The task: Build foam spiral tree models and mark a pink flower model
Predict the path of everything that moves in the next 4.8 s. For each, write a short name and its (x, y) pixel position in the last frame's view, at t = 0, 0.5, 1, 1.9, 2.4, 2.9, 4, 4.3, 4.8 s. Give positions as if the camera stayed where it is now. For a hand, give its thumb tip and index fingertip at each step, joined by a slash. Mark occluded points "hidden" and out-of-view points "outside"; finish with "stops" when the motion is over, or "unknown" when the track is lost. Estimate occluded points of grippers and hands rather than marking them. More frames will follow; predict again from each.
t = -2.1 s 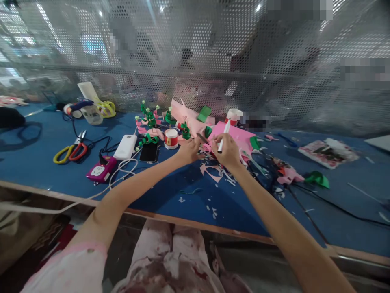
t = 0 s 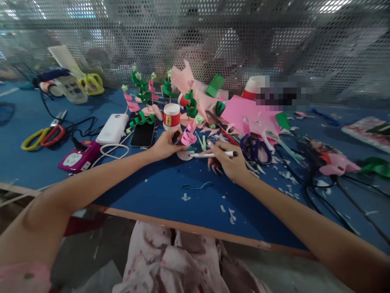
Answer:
white marker pen: (213, 155) (213, 155) (212, 156) (213, 158) (212, 160) (215, 160) (212, 167) stops
right hand: (208, 145)/(211, 158) (205, 150)/(210, 162) (205, 151)/(209, 164) (205, 154)/(210, 167) (204, 155)/(211, 168) (206, 155)/(212, 170) (205, 158)/(211, 172) (205, 159)/(212, 174) (205, 160)/(212, 175)

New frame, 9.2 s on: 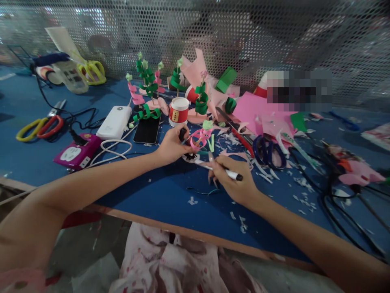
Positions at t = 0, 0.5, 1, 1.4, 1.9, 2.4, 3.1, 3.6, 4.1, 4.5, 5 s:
white marker pen: (220, 170) (220, 168) (218, 169) (221, 165) (218, 166) (223, 162) (223, 162) (223, 166) (228, 162) stops
right hand: (212, 162)/(220, 177) (212, 158)/(217, 173) (209, 161)/(215, 175) (212, 159)/(220, 174) (207, 159)/(218, 175) (214, 154)/(222, 170) (216, 153)/(221, 171) (215, 154)/(222, 171) (219, 150)/(223, 167) (220, 146)/(220, 162) (217, 151)/(221, 168)

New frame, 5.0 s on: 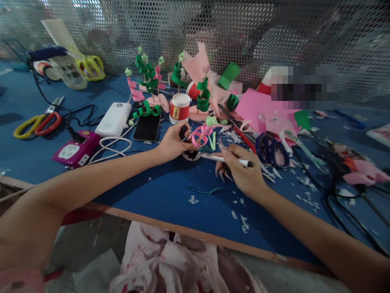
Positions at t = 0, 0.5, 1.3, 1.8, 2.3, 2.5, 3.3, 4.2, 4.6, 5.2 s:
white marker pen: (228, 160) (222, 164) (226, 163) (217, 135) (216, 135) stops
black marker cap: (183, 131) (183, 131) (183, 131) (175, 123) stops
pink spiral model with round base: (200, 137) (200, 137) (200, 137) (190, 126) stops
left hand: (202, 149)/(183, 136) (203, 150)/(183, 136) (204, 150)/(184, 136) (194, 136)/(177, 127) stops
right hand: (219, 149)/(223, 167) (215, 154)/(222, 170) (208, 164)/(220, 165) (203, 128)/(213, 137) (201, 126)/(211, 139) (200, 128)/(211, 140) (200, 127)/(210, 139) (202, 126)/(208, 138) (201, 127)/(210, 141) (201, 127)/(210, 141)

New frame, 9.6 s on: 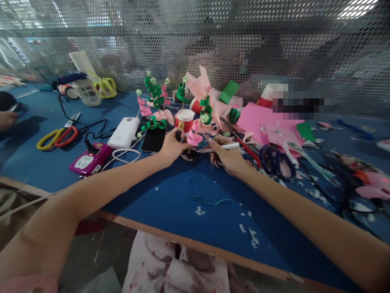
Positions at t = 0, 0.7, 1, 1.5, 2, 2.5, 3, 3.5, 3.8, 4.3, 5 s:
right hand: (206, 140)/(214, 152) (207, 138)/(213, 150) (204, 143)/(212, 153) (204, 144)/(212, 154) (204, 145)/(212, 154) (203, 147)/(211, 154) (204, 147)/(210, 155) (204, 146)/(210, 156) (205, 145)/(210, 156) (213, 138)/(212, 152) (205, 144)/(208, 157)

